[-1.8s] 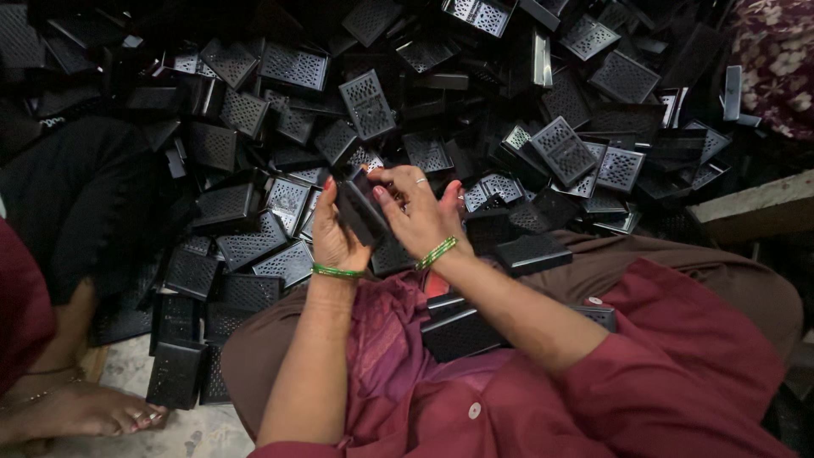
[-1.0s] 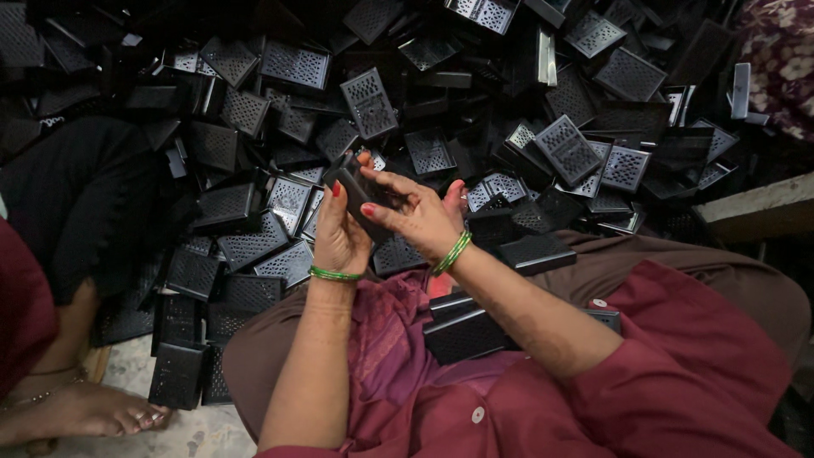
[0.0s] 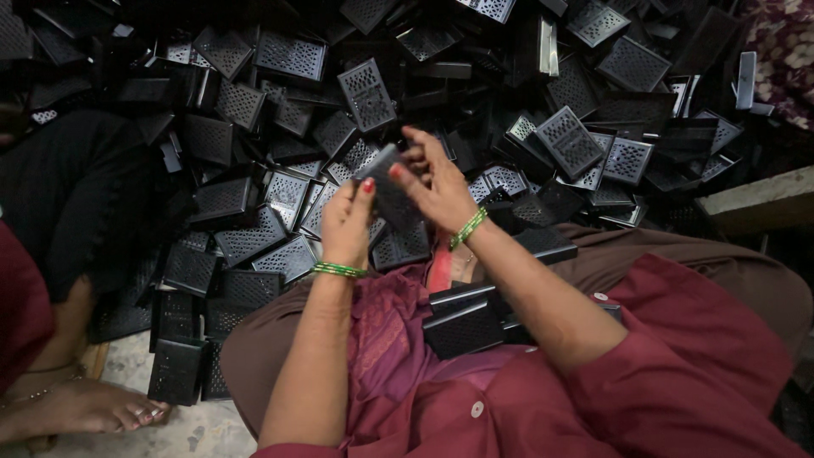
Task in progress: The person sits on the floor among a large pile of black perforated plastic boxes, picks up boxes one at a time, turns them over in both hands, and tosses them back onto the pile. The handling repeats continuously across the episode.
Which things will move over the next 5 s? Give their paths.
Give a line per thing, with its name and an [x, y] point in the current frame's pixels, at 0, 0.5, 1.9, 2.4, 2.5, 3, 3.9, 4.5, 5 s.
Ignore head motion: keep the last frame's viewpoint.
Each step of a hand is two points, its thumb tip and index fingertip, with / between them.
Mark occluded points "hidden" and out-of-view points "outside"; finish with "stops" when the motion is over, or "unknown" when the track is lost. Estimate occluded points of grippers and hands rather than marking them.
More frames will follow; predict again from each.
black perforated plastic box: [392, 188] [401, 201] [411, 266] [489, 333] [490, 335] [470, 324] hidden hidden hidden
stack of black plastic boxes: [542, 246] [542, 246] [533, 244] [546, 250] [567, 247] [565, 236] [503, 249] [437, 31] hidden
black perforated plastic box: [463, 331] [463, 331] [463, 331] [479, 353] [479, 356] [458, 346] hidden hidden hidden
left hand: [369, 185]/[378, 189] [380, 182]/[379, 189] [420, 274]/[430, 239] [492, 362]/[483, 307] [492, 363]/[483, 308] [475, 345]/[478, 283] [309, 75]/[283, 48] [377, 190]/[343, 172] [439, 184]/[399, 139]
right hand: [394, 174]/[407, 137] [402, 155]/[413, 164] [523, 227]/[519, 234] [543, 235]/[537, 232] [576, 236]/[565, 222] [578, 220]/[564, 211] [502, 250]/[509, 229] [425, 99]/[476, 14] unknown

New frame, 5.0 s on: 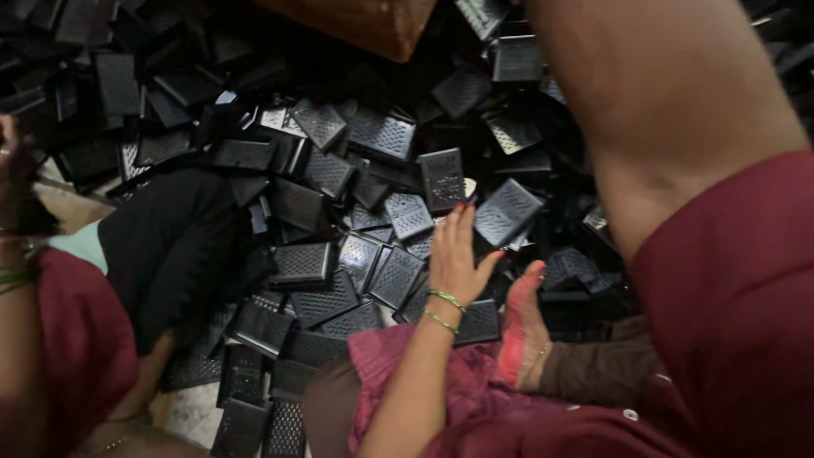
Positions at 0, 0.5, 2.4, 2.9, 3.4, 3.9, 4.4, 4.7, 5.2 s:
black perforated box half: [408, 215] [408, 215] [408, 215] [408, 215] [408, 215] [399, 213] [415, 198] [426, 260] [462, 291]
black perforated box half: [443, 179] [443, 179] [443, 179] [443, 179] [443, 179] [439, 165] [524, 265] [507, 305] [471, 271]
left hand: [501, 251]/[466, 205] [498, 246]/[466, 209] [404, 217]/[374, 217] [438, 248]/[404, 203] [433, 222]/[396, 200] [425, 222]/[385, 208] [396, 213]/[388, 184] [360, 209]/[408, 200] [408, 237]/[452, 230]

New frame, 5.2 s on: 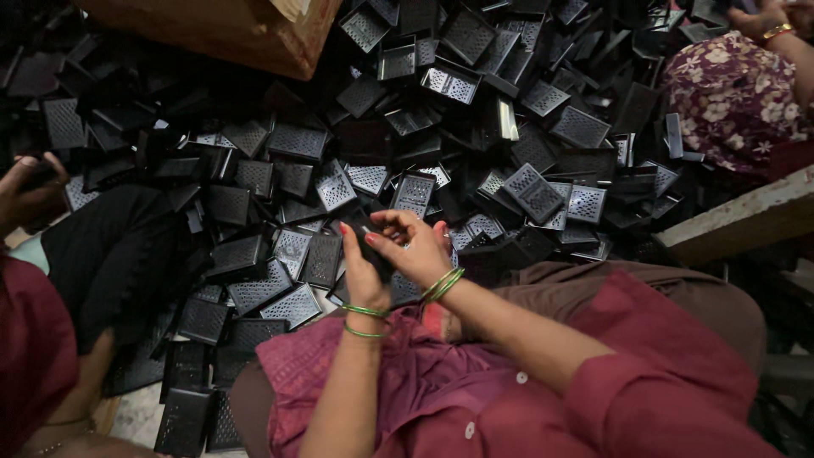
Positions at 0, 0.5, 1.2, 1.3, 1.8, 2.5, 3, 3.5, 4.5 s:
black perforated box half: [370, 248] [362, 240] [390, 259] [394, 262] [398, 264] [393, 265] [404, 248] [401, 256] [407, 264]
black perforated box half: [392, 244] [396, 241] [395, 253] [399, 256] [403, 259] [398, 262] [410, 248] [407, 255] [410, 264]
left hand: [340, 229]/[381, 220] [338, 230]/[372, 218] [358, 241]/[386, 225] [358, 241]/[382, 226] [365, 240]/[394, 230] [364, 245]/[384, 238] [412, 260]/[404, 235] [406, 268]/[404, 244] [405, 251]/[405, 240]
right hand: [375, 239]/[377, 219] [381, 246]/[388, 220] [379, 243]/[377, 218] [379, 241]/[376, 217] [381, 241]/[382, 219] [378, 248]/[379, 229] [407, 236]/[401, 218] [401, 248]/[398, 225] [411, 230]/[405, 222]

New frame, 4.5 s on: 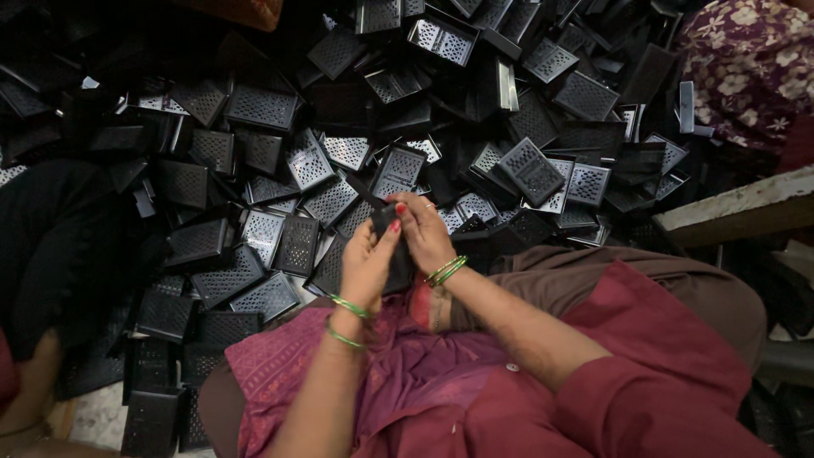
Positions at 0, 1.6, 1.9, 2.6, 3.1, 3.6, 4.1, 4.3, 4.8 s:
black perforated box half: [296, 244] [311, 235] [310, 208] [359, 216] [356, 202] [361, 201] [355, 199] stops
black perforated box half: hidden hidden hidden [390, 186] [367, 198] [371, 199] [365, 199] stops
left hand: [389, 230]/[390, 218] [333, 249]/[300, 229] [342, 212]/[294, 196] [344, 200]/[354, 193] [360, 208]/[352, 180] [362, 213]/[352, 183] [361, 209]/[349, 182] [360, 209]/[349, 182] [352, 206]/[353, 182]

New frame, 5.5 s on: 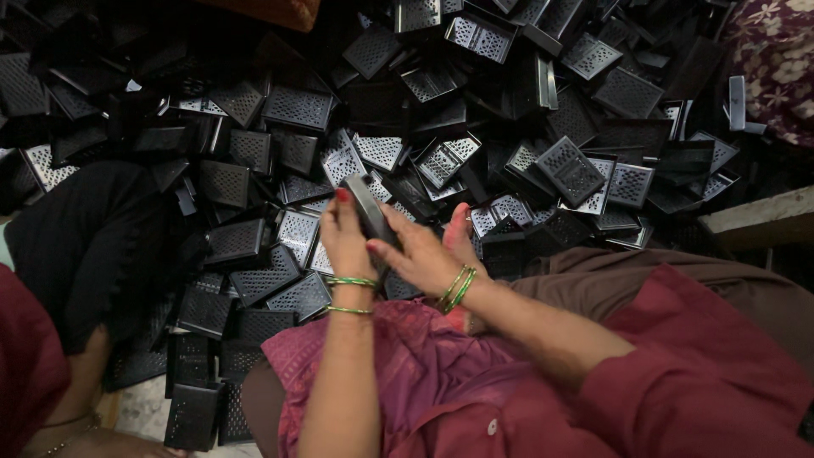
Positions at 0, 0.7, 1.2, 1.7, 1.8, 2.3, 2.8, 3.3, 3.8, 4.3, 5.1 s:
black perforated box half: hidden [371, 266] [385, 252] [371, 217] [361, 220] [385, 202] [381, 187] [381, 196] [380, 192] [381, 216] [390, 209]
black perforated box half: hidden hidden hidden hidden hidden [406, 193] [390, 182] [389, 193] [386, 189] [385, 214] [393, 209]
left hand: [340, 194]/[347, 194] [379, 252]/[340, 236] [403, 268]/[376, 247] [393, 223]/[351, 203] [382, 212]/[344, 195] [375, 201]/[374, 177] [377, 197]/[371, 181] [381, 203]/[370, 176] [386, 213]/[372, 179] [359, 202]/[360, 192] [359, 196]/[371, 190]

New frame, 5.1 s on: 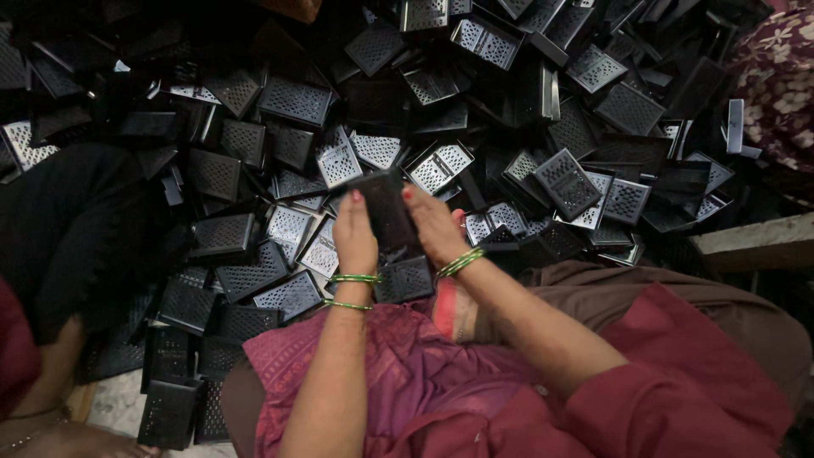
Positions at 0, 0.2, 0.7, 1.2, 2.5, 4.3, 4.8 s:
black perforated box half: [384, 210] [385, 208] [380, 212] [384, 206] [389, 222] [384, 46] hidden
black perforated box half: [387, 210] [388, 208] [382, 212] [386, 206] [394, 221] [388, 46] hidden
left hand: [353, 195]/[365, 189] [361, 191]/[363, 199] [349, 183]/[362, 205] [357, 186]/[369, 193] [346, 188]/[404, 188] [334, 184]/[335, 197] [380, 198]/[341, 162]
right hand: [403, 195]/[392, 183] [407, 200]/[396, 187] [393, 215]/[386, 197] [398, 203]/[390, 191] [387, 225]/[393, 186] [401, 71]/[426, 18] unknown

